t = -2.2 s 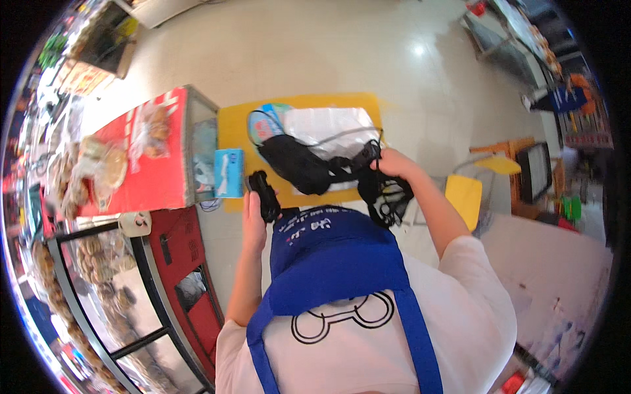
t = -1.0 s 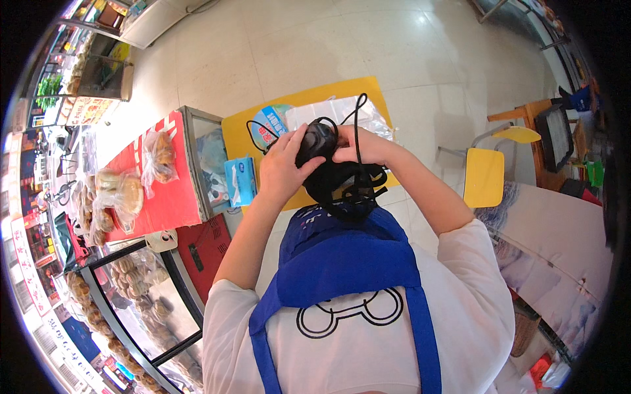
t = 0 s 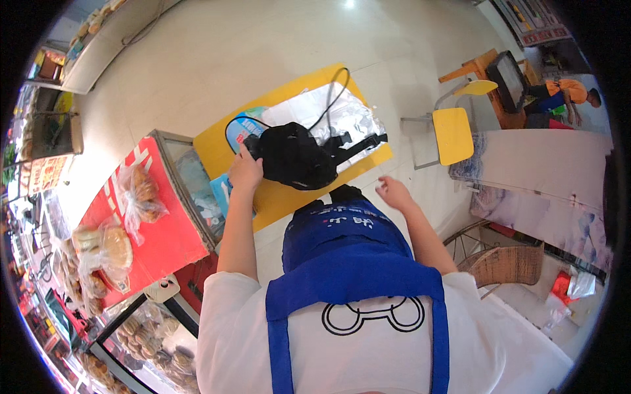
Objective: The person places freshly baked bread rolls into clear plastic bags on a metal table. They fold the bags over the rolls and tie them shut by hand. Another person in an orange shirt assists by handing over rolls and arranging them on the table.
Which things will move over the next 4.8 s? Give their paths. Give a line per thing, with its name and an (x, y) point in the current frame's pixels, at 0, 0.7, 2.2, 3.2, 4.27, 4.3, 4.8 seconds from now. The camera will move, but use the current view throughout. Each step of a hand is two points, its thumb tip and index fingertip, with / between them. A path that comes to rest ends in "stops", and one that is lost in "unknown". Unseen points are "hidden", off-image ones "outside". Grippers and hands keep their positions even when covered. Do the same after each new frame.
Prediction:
left hand: (261, 158)/(241, 142) (289, 116)/(271, 112) (448, 10)/(445, 8) outside outside outside outside
right hand: (378, 190)/(381, 180) (432, 232)/(430, 234) (468, 53)/(466, 57) unknown

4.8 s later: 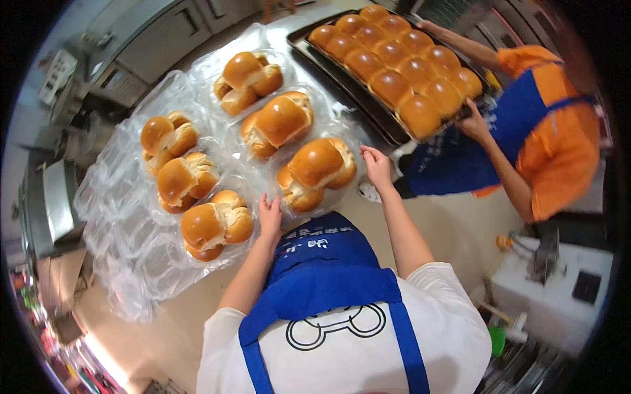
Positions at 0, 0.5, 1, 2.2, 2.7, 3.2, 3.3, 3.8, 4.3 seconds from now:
clear plastic bag of bread rolls: (315, 173) (320, 163) (300, 162) (308, 160) (311, 169) stops
left hand: (275, 198)/(270, 196) (283, 195)/(284, 190) (259, 213)/(261, 195) (292, 194)/(283, 186) (288, 202)/(285, 194) (291, 205)/(289, 197) (287, 205)/(287, 199) (286, 208)/(285, 202) (292, 210)/(293, 208)
right hand: (363, 153)/(359, 149) (354, 156)/(354, 153) (392, 138)/(387, 136) (358, 153)/(350, 134) (344, 179)/(339, 173) (346, 181)/(343, 177) (349, 174)/(343, 170) (351, 190)/(342, 179) (352, 177)/(353, 174)

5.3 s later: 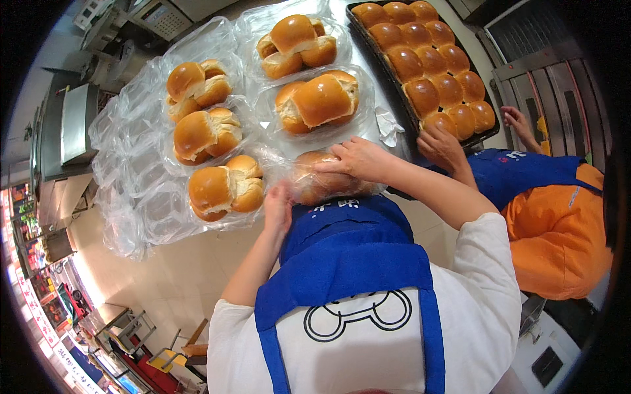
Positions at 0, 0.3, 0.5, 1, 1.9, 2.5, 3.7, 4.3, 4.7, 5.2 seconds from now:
clear plastic bag of bread rolls: (327, 176) (328, 175) (331, 171) (338, 169) (344, 172) (334, 175) (329, 174) (328, 172) (333, 174) (338, 161)
left hand: (288, 178)/(295, 178) (343, 174)/(342, 173) (357, 178)/(353, 165) (350, 170)/(349, 165) (337, 179)/(338, 172) (335, 176)/(338, 169) (346, 184)/(347, 178) (342, 179)/(343, 174) (333, 172)/(339, 168) (342, 167)/(349, 174)
right hand: (341, 164)/(319, 170) (344, 159)/(329, 150) (360, 158)/(373, 125) (349, 164)/(360, 130) (352, 173)/(349, 172) (348, 158)/(342, 154) (349, 161)/(354, 157) (348, 167)/(342, 162) (347, 171)/(344, 167) (354, 149)/(355, 147)

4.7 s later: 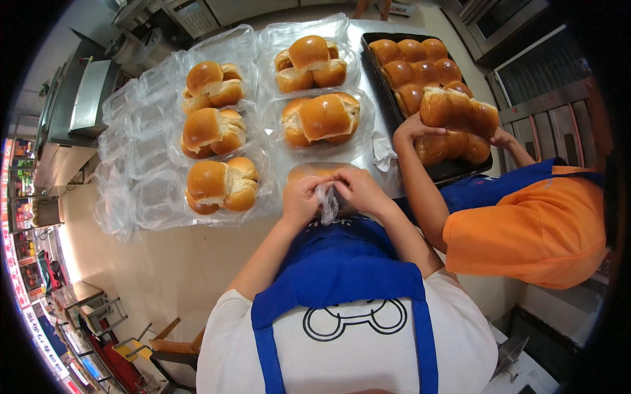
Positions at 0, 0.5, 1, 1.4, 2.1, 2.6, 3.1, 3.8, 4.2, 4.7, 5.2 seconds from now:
clear plastic bag of bread rolls: (323, 187) (329, 175) (320, 173) stops
clear plastic bag of bread rolls: (222, 185) (222, 185) (220, 186) (236, 185) (219, 187) (210, 186) (197, 193) (217, 202) (218, 202) (230, 206) (239, 200)
left hand: (323, 182)/(329, 180) (332, 178)/(337, 187) (189, 198)/(183, 190) (194, 195)/(191, 186) (174, 179)/(173, 175) (160, 174)/(170, 170) (144, 214)/(153, 208) (194, 220)/(188, 191) (185, 210)/(187, 206) (196, 246)/(199, 243) (200, 187)/(205, 199)
right hand: (336, 184)/(334, 180) (346, 165)/(348, 163) (322, 174)/(317, 169) (271, 187)/(280, 172) (246, 172)/(249, 172) (235, 159)/(232, 158) (258, 164)/(252, 154) (229, 218)/(219, 179) (230, 214)/(226, 177) (259, 236)/(249, 231) (253, 185)/(259, 177)

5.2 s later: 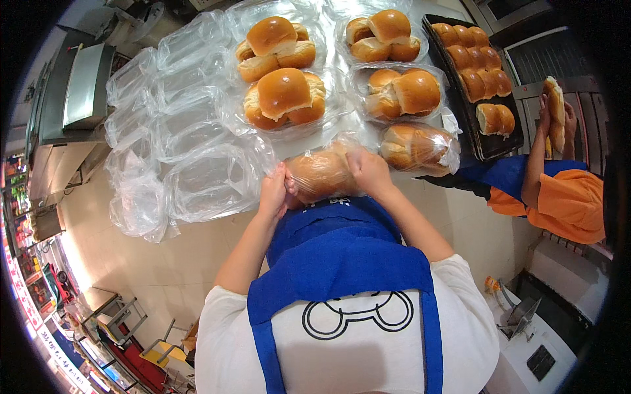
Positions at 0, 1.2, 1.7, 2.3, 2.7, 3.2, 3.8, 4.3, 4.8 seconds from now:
left hand: (281, 163)/(289, 176) (336, 179)/(332, 164) (323, 173)/(330, 163) (320, 161)/(320, 166) (323, 180)/(322, 178) (317, 179)/(318, 176) (305, 182)/(309, 185) (327, 188)/(331, 176) (326, 188)/(326, 182)
right hand: (350, 157)/(351, 149) (346, 153)/(365, 114) (340, 143)/(349, 113) (322, 216)/(322, 212) (326, 161)/(321, 161) (322, 160)/(323, 154) (349, 163)/(351, 158) (312, 197)/(308, 188) (335, 181)/(339, 181)

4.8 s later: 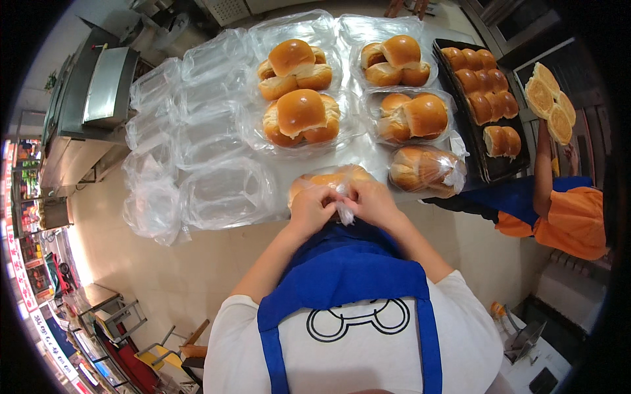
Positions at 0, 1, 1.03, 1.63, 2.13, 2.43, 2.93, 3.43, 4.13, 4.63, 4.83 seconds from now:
clear plastic bag of bread rolls: (426, 169) (426, 169) (426, 169) (425, 167) (383, 205) (330, 266) (290, 338) (301, 298) (306, 250) (260, 281) (259, 264)
clear plastic bag of bread rolls: (331, 191) (328, 197) (330, 196) (340, 192) (311, 288) (292, 345) (296, 362) (283, 337) (267, 294) (233, 308) (235, 287)
left hand: (337, 203)/(336, 198) (318, 204)/(322, 203) (318, 202)/(322, 201) (308, 186)/(319, 195) (305, 277)/(317, 275) (295, 348)/(303, 343) (281, 364)/(288, 358) (257, 341)/(268, 336) (271, 302)/(266, 289) (254, 297)/(256, 289) (249, 273)/(251, 269)
right hand: (345, 197)/(349, 198) (339, 186)/(341, 183) (341, 187)/(343, 183) (451, 173)/(455, 179) (418, 191)/(429, 200) (342, 266)/(354, 272) (281, 354)/(278, 347) (290, 338)/(289, 329) (272, 307)/(276, 299) (257, 288)/(264, 286) (258, 263)/(264, 263)

